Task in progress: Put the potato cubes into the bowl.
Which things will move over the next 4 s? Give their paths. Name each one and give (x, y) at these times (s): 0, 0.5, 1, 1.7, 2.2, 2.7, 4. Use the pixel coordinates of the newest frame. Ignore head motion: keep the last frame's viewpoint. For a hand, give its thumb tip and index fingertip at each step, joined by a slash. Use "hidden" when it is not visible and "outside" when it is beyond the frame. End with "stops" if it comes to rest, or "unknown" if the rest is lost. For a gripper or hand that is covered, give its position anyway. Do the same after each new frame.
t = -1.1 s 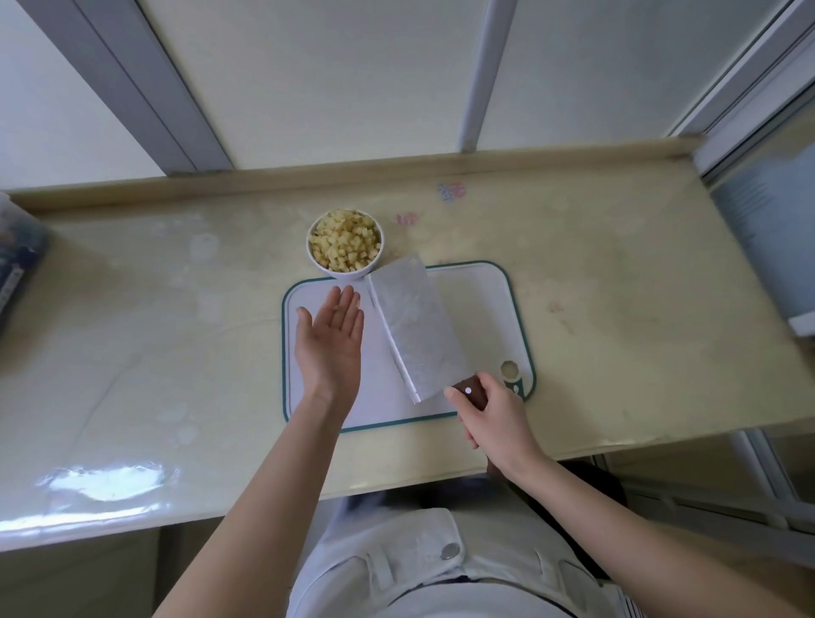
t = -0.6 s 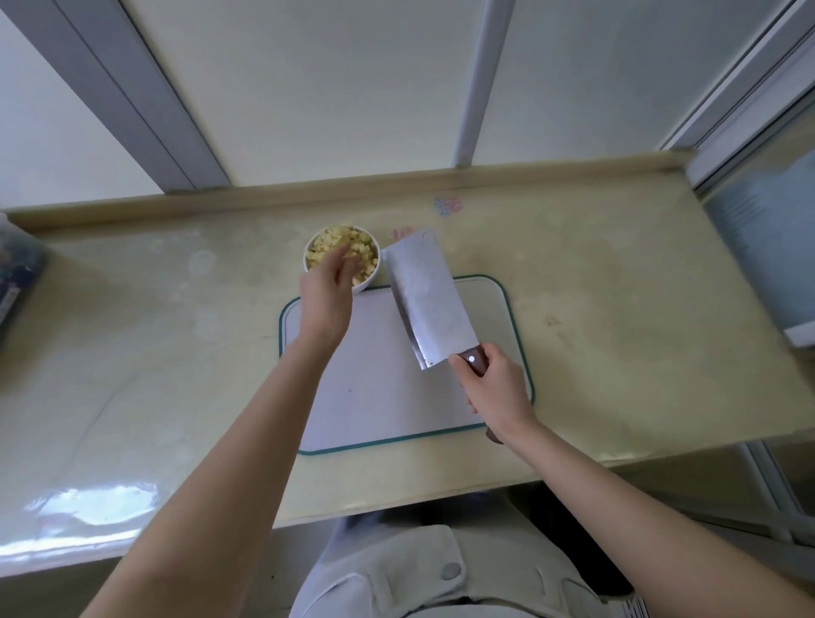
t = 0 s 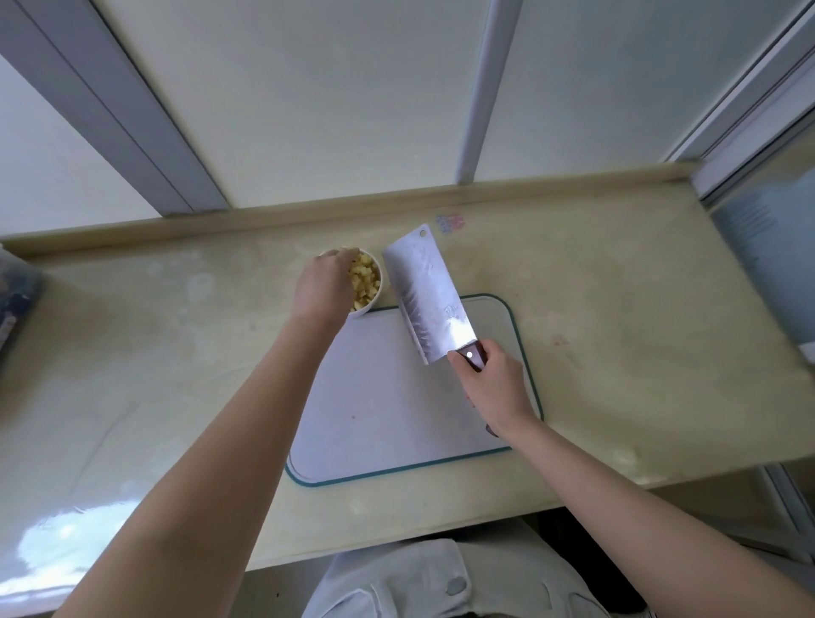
steel cleaver with wooden handle: (433, 299) (423, 295) (408, 322) (430, 294) (428, 317) (433, 335) (456, 330)
left hand: (327, 278)/(350, 251) (344, 278)/(356, 248) (409, 325)/(405, 284) (334, 299)/(331, 289) (354, 416)/(348, 411) (343, 372)/(340, 375) (333, 264)/(339, 265)
right hand: (454, 352)/(472, 369) (467, 361)/(459, 330) (491, 348)/(447, 327) (500, 359)/(475, 319) (476, 377)/(463, 349) (500, 393)/(477, 359) (538, 404)/(502, 355)

